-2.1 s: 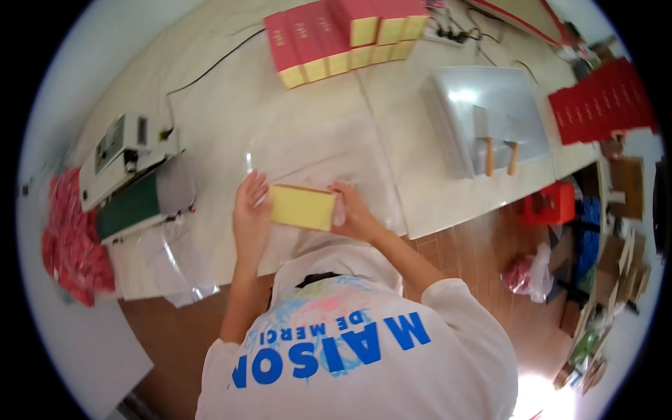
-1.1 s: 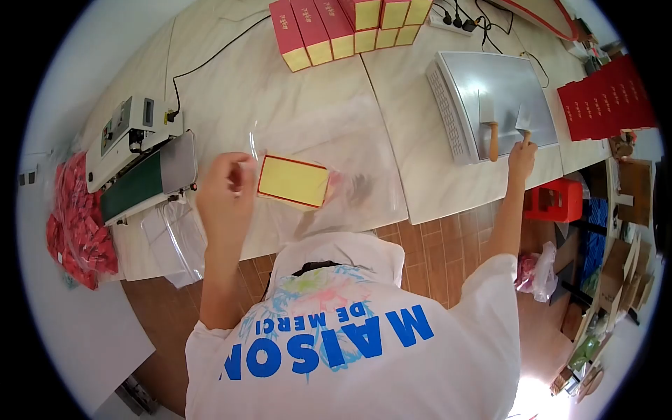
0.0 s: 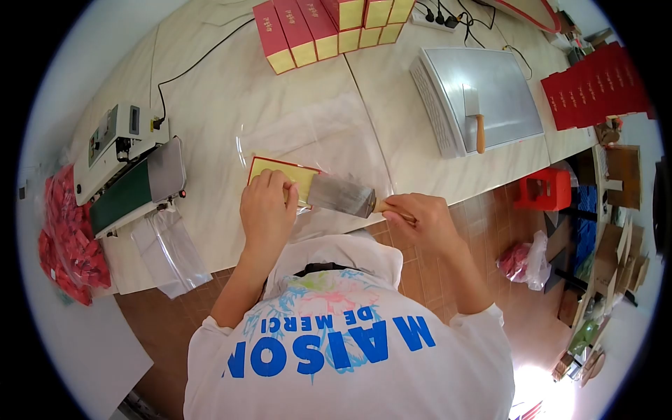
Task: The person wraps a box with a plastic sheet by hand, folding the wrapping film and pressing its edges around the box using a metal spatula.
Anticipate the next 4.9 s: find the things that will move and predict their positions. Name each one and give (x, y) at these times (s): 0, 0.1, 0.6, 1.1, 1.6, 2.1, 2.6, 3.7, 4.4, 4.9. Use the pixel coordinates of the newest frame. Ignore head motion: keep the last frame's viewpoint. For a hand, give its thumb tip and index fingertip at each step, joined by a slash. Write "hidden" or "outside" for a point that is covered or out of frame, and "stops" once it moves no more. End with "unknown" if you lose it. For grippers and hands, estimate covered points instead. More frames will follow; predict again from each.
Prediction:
red and yellow box wrapped in clear film: (286, 181) (286, 181) (283, 177) (286, 179) (285, 182) (284, 181) (280, 188) (280, 182) (282, 180) (346, 163)
metal spatula with wooden handle: (359, 201) (354, 200) (324, 200) (319, 200) (364, 207) (333, 199) (326, 188) (419, 158) (493, 115) (497, 120)
left hand: (293, 186)/(284, 190) (287, 187)/(281, 187) (289, 214)/(288, 203) (281, 188)/(273, 184) (280, 186)/(273, 184) (273, 179)/(275, 177) (292, 168)/(295, 148) (247, 190)/(228, 155) (277, 203)/(264, 152) (340, 190)/(328, 142)
right hand: (385, 214)/(390, 205) (381, 215)/(386, 206) (349, 213)/(351, 202) (346, 214)/(345, 199) (387, 225)/(385, 207) (357, 216)/(353, 198) (346, 199)/(344, 183) (451, 158)/(443, 157) (479, 124)/(485, 119) (381, 138)/(360, 136)

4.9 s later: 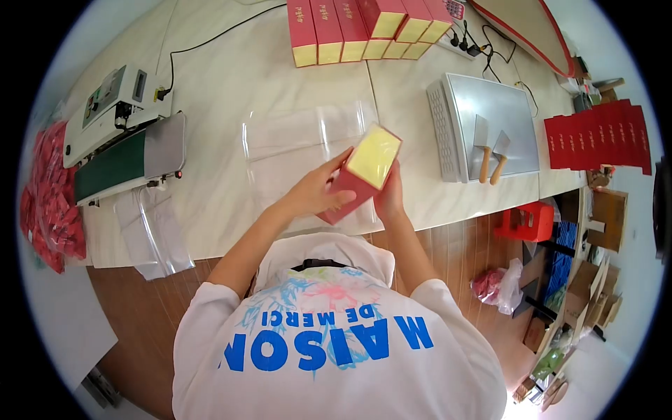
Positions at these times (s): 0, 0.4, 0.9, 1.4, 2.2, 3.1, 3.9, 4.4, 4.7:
red and yellow box wrapped in clear film: (362, 173) (300, 185) (298, 180) (307, 178) (300, 178) (300, 173) stops
metal spatula with wooden handle: (483, 144) (483, 144) (483, 144) (485, 138) (412, 180) (346, 198) (342, 188) (359, 193) (376, 174)
left hand: (357, 201)/(349, 150) (327, 245)/(279, 193) (247, 197)/(227, 172) (321, 202)/(318, 197) (309, 183)/(304, 178) (291, 180)/(293, 177) (295, 182)/(295, 176) (292, 182)/(292, 177) (287, 192)/(292, 179)
right hand: (399, 155)/(376, 149) (285, 142)/(269, 155) (459, 125)/(470, 112) (486, 155)/(485, 151) (427, 206)/(434, 194) (370, 214)/(374, 205) (364, 202)/(370, 193) (386, 206)/(385, 195) (397, 193)/(401, 182)

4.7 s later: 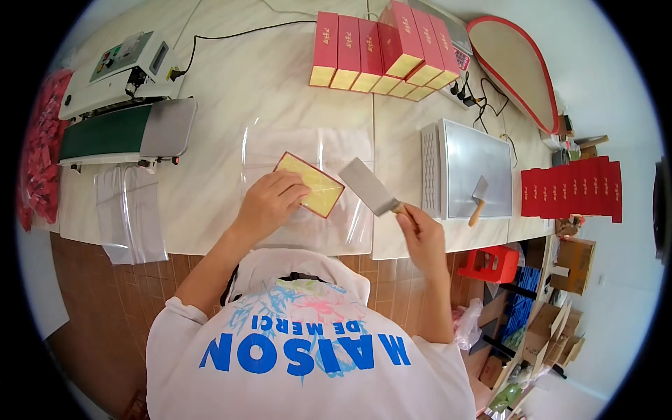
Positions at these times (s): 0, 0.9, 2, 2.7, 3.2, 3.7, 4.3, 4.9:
metal spatula with wooden handle: (380, 197) (328, 202) (329, 203) (358, 226) (323, 202) (345, 205) (336, 201) (316, 195)
left hand: (295, 200)/(305, 189) (303, 199)/(303, 192) (309, 190)/(306, 186) (310, 184)/(303, 178) (289, 144)/(295, 142) (262, 163)/(293, 148) (256, 152)/(302, 147) (248, 151)/(294, 148)
right hand: (397, 217)/(400, 208) (348, 219)/(349, 206) (350, 220)/(348, 208) (385, 239)/(385, 225) (347, 219)/(348, 207) (370, 226)/(371, 209) (359, 224)/(360, 208) (337, 219)/(338, 201)

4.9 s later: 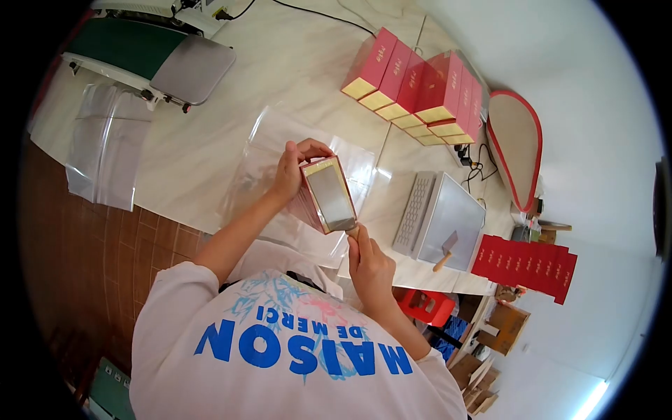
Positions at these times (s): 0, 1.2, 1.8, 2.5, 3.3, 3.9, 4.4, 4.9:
red and yellow box wrapped in clear film: (322, 194) (319, 193) (319, 193) (312, 180) (368, 217) (380, 227) (400, 237) (412, 242)
metal spatula with wooden handle: (338, 210) (437, 226) (443, 228) stops
left hand: (287, 140)/(327, 154) (264, 149)/(278, 144) (265, 158)/(270, 156) (266, 165)/(301, 181) (364, 239)/(355, 175) (350, 203)/(353, 186) (401, 225)/(410, 221) (416, 233)/(405, 230)
right hand: (351, 239)/(359, 224) (441, 237)/(435, 240) (396, 202)/(415, 194) (346, 209)/(392, 174) (364, 239)/(386, 211) (409, 228)/(413, 226) (460, 249)/(460, 248) (443, 257)/(445, 263)

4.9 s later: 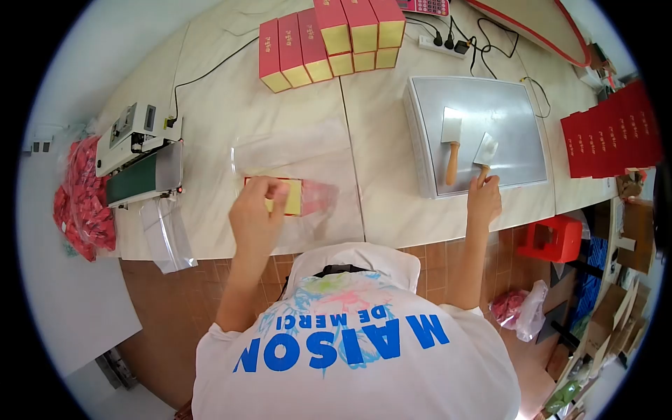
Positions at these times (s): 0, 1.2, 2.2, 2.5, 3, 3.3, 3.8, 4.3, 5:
red and yellow box wrapped in clear film: (284, 196) (273, 194) (265, 195) (266, 194) (266, 194) (269, 193) (275, 195) stops
metal spatula with wooden handle: (484, 160) (339, 198) (323, 205) (309, 208) (306, 206) (308, 207) (343, 213) (311, 203) (304, 197)
left hand: (281, 185)/(274, 187) (280, 187)/(274, 185) (276, 232)/(273, 209) (272, 227)/(274, 207) (266, 209)/(260, 205) (272, 198)/(263, 197) (272, 196)/(267, 195) (263, 194)/(257, 192) (271, 189)/(267, 188)
right hand: (477, 177)/(487, 183) (365, 207)/(367, 197) (345, 214)/(349, 208) (328, 220)/(332, 211) (325, 217)/(330, 209) (329, 222)/(329, 212) (369, 225)/(368, 214) (334, 215)/(332, 204) (325, 206)/(324, 195)

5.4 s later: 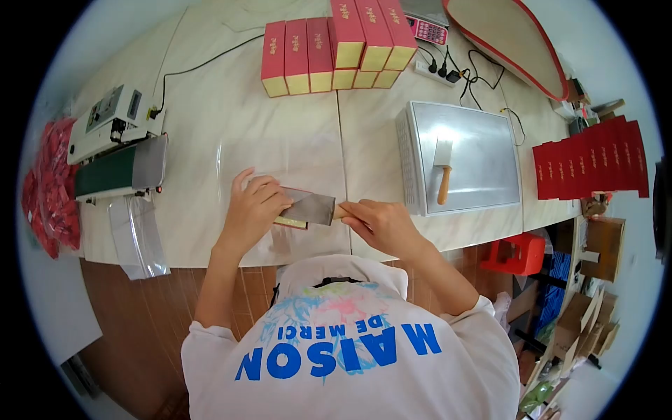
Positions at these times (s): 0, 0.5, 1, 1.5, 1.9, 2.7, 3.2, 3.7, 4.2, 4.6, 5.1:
red and yellow box wrapped in clear film: (286, 208) (276, 204) (315, 182) (322, 192) (283, 211) stops
metal spatula with wooden handle: (321, 210) (480, 176) (469, 182) stops
metal spatula with wooden handle: (444, 164) (444, 164) (444, 164) (444, 164) (444, 164) (435, 160) (357, 242) (358, 244) (352, 243) (340, 241) (327, 227)
left hand: (283, 206)/(282, 201) (265, 226)/(245, 179) (313, 191)/(286, 159) (334, 248)/(300, 201) (286, 248)/(252, 230) (311, 235)/(298, 232) (292, 229)/(287, 229) (310, 228)/(305, 217) (286, 219)/(285, 208) stops
right hand: (345, 221)/(345, 209) (484, 186)/(483, 186) (444, 191)/(451, 181) (339, 171)/(321, 169) (292, 180)/(281, 177) (440, 178)/(445, 180) (385, 256)/(386, 242) (384, 258)/(386, 245) (377, 258)/(379, 246) (365, 258)/(366, 245) (350, 240)/(352, 229)

